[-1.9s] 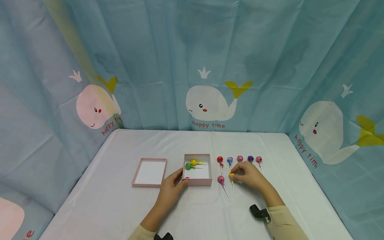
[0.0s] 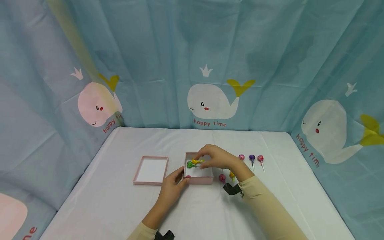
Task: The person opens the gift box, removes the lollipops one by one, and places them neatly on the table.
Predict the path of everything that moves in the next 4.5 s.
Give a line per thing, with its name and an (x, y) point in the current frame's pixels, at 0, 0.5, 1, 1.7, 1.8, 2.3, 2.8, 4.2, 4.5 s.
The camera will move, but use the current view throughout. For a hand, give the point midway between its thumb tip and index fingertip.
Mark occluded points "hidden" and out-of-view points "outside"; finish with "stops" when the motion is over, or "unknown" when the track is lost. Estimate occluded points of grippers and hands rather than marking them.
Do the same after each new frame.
pink lollipop: hidden hidden hidden hidden hidden (194, 166) (207, 158) (242, 166) (243, 169)
right hand: (193, 166) (188, 176) (185, 179) (184, 179) (184, 178) (190, 168) (203, 160) (239, 168) (240, 171)

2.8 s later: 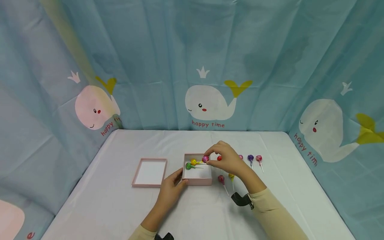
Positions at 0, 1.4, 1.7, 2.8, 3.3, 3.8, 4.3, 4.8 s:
pink lollipop: (205, 159) (240, 167) (242, 170) (243, 176) stops
right hand: (201, 161) (238, 169) (239, 172) (241, 177) (241, 172) (226, 160) (205, 156) (189, 157)

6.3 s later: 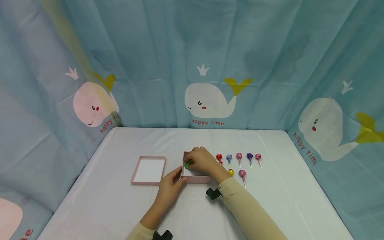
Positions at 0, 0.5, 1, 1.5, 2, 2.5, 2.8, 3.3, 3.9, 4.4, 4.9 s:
green lollipop: (187, 165) (188, 161) (192, 152) (211, 150) (235, 153) (250, 160) (252, 163) (254, 168) (254, 173) stops
right hand: (182, 167) (182, 163) (187, 153) (206, 151) (232, 155) (247, 162) (250, 164) (252, 169) (251, 173) stops

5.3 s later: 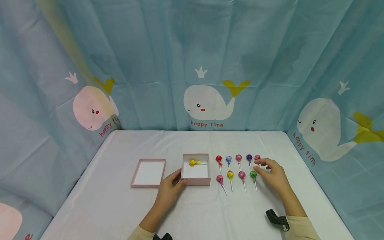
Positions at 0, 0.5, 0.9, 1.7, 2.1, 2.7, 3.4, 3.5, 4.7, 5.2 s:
yellow lollipop: (193, 162) (193, 162) (193, 162) (193, 162) (193, 162) (193, 163) (192, 167) (192, 167) (211, 154) (237, 155)
right hand: (252, 166) (233, 156) (214, 152) (194, 159) (189, 163) (188, 164) (186, 167) (186, 167) (207, 155) (234, 157)

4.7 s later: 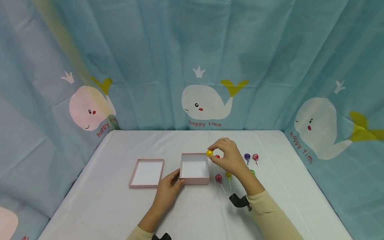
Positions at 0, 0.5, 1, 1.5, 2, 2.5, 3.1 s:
yellow lollipop: (209, 153) (235, 154) (256, 160) (266, 164) (264, 171) (263, 173) hidden
right hand: (206, 154) (232, 156) (254, 161) (263, 164) (261, 171) (259, 172) unknown

